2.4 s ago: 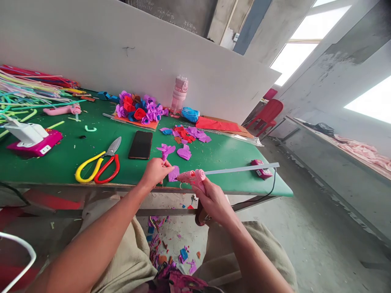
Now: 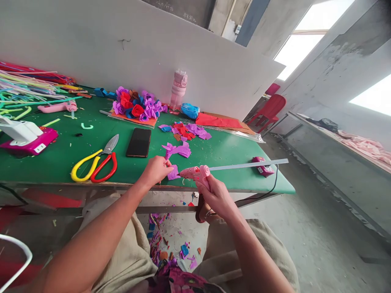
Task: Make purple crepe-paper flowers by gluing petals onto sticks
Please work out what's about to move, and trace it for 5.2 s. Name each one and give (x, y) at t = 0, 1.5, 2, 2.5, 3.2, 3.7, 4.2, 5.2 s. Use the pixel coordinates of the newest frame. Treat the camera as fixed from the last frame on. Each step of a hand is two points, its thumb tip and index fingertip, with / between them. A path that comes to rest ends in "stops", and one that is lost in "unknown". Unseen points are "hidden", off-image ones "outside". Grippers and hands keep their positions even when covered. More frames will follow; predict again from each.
pink hot glue gun: (197, 174) (198, 174) (194, 176) (205, 173) (219, 161) stops
purple paper flower on a stick: (169, 151) (170, 151) (170, 151) (166, 150) (153, 143) (145, 117) (170, 136) (175, 129)
purple crepe-paper petal: (173, 173) (175, 173) (172, 173) (173, 171) (170, 164) (165, 140) (182, 162) (200, 145)
left hand: (172, 169)/(170, 173) (172, 170)/(171, 173) (173, 170)/(170, 173) (174, 168)/(170, 170) (170, 160)/(164, 162) (167, 139)/(160, 140) (182, 158)/(176, 160) (181, 146)/(178, 149)
right hand: (199, 182)/(197, 183) (200, 182)/(203, 187) (195, 184)/(195, 186) (206, 179)/(208, 186) (222, 159)/(225, 167) (174, 185)/(174, 190) (183, 153)/(180, 162) (206, 144)/(200, 148)

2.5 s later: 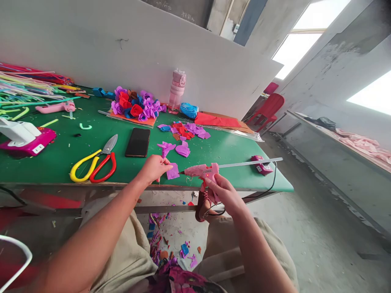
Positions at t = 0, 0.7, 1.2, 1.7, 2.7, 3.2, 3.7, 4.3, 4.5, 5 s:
pink hot glue gun: (205, 172) (219, 160) stops
purple paper flower on a stick: (166, 150) (152, 143) (144, 116) (169, 136) (174, 128) (177, 131) (179, 137) (185, 139) stops
purple crepe-paper petal: (173, 171) (170, 164) (164, 140) (181, 162) (199, 144) (202, 143) (201, 143) stops
left hand: (173, 168)/(169, 169) (169, 159)/(163, 161) (166, 139)/(159, 140) (182, 157)/(175, 159) (180, 145)/(178, 149) (184, 150)/(177, 151) (186, 154)/(180, 155) (190, 157)/(185, 157) stops
right hand: (206, 178)/(207, 185) (221, 158)/(225, 166) (174, 185)/(173, 189) (183, 153)/(179, 161) (205, 143)/(199, 147) (208, 142)/(205, 146) (207, 143)/(204, 148) stops

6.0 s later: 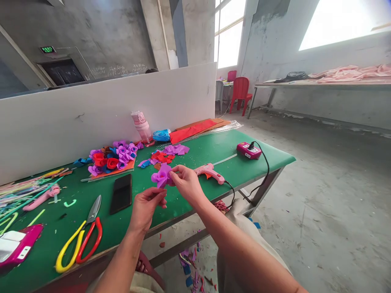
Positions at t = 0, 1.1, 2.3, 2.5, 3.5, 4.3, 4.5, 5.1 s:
purple paper flower on a stick: (160, 178) (160, 180) (157, 181) (154, 179) (149, 183) (149, 184) (149, 184) (151, 174)
left hand: (167, 192)/(165, 193) (163, 193)/(165, 195) (163, 194)/(163, 198) (162, 193)/(164, 196) (146, 191)/(147, 191) (142, 189)/(146, 183) (145, 190)/(148, 188) (156, 193)/(155, 191)
right hand: (169, 173)/(170, 176) (163, 176)/(164, 179) (162, 181)/(157, 181) (154, 193)/(154, 184) (152, 193)/(155, 187) (150, 196)/(154, 185) (150, 195)/(154, 184) (157, 184)/(160, 185)

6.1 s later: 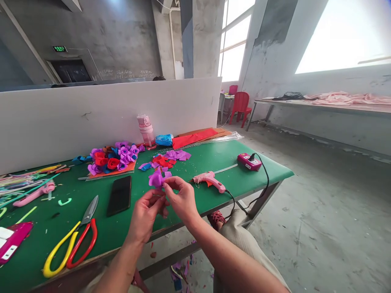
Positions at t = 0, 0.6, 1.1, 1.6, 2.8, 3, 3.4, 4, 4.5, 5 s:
purple paper flower on a stick: (159, 179) (158, 180) (159, 179) (159, 180) (159, 182) (158, 182) (157, 180) (159, 179) (155, 183) (153, 187)
left hand: (167, 197)/(166, 195) (165, 197)/(164, 197) (167, 197)/(165, 198) (165, 198)/(164, 198) (164, 200)/(164, 200) (164, 199)/(163, 200) (163, 198)/(161, 200) (155, 193)/(156, 195) (150, 195)/(154, 190) (155, 197)/(156, 193)
right hand: (165, 185)/(163, 186) (163, 187)/(161, 189) (164, 185)/(160, 193) (165, 189)/(164, 200) (161, 186)/(164, 197) (159, 188)/(163, 198) (158, 189)/(160, 188) (159, 189)/(161, 187) (156, 192)/(156, 192) (155, 196)/(157, 202)

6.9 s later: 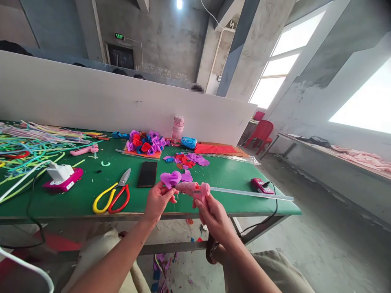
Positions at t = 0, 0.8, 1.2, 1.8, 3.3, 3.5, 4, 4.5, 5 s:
pink hot glue gun: (195, 190) (193, 191) (193, 192) (197, 190) (198, 188) (198, 188) (210, 185) (222, 180) (223, 184)
purple paper flower on a stick: (170, 179) (170, 180) (170, 180) (170, 179) (173, 178) (173, 179) (173, 178) (179, 176) (176, 172)
left hand: (176, 189)/(174, 184) (176, 189)/(174, 185) (176, 189)/(174, 185) (176, 188)/(174, 184) (177, 188)/(176, 186) (177, 188)/(176, 186) (177, 188)/(177, 187) (182, 187)/(183, 182) (179, 182)/(178, 181)
right hand: (197, 201)/(197, 208) (196, 202)/(198, 208) (196, 202)/(197, 208) (199, 201)/(199, 207) (200, 198)/(197, 200) (200, 198)/(197, 199) (209, 191)/(205, 195) (221, 185)/(222, 186) (190, 181)/(186, 180)

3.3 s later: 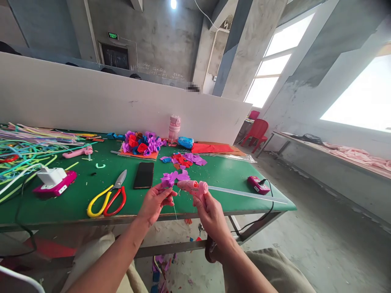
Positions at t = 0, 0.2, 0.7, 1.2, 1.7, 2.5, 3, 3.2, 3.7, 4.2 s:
pink hot glue gun: (195, 188) (195, 188) (206, 185) (219, 179) (220, 183) stops
purple paper flower on a stick: (169, 179) (169, 179) (170, 179) (175, 177) (172, 172) (175, 175) (177, 177) stops
left hand: (173, 189)/(173, 187) (174, 188)/(173, 187) (174, 189)/(174, 188) (179, 187)/(180, 183) (176, 182)/(175, 182) (179, 185)/(177, 181) (183, 186)/(179, 182) (185, 188)/(181, 183) (177, 182)/(176, 178) (178, 183)/(175, 176)
right hand: (197, 198)/(194, 200) (196, 198)/(194, 200) (206, 191)/(202, 194) (218, 184)/(219, 186) (187, 181)/(183, 180) (181, 187)/(176, 181) (183, 183)/(181, 181) stops

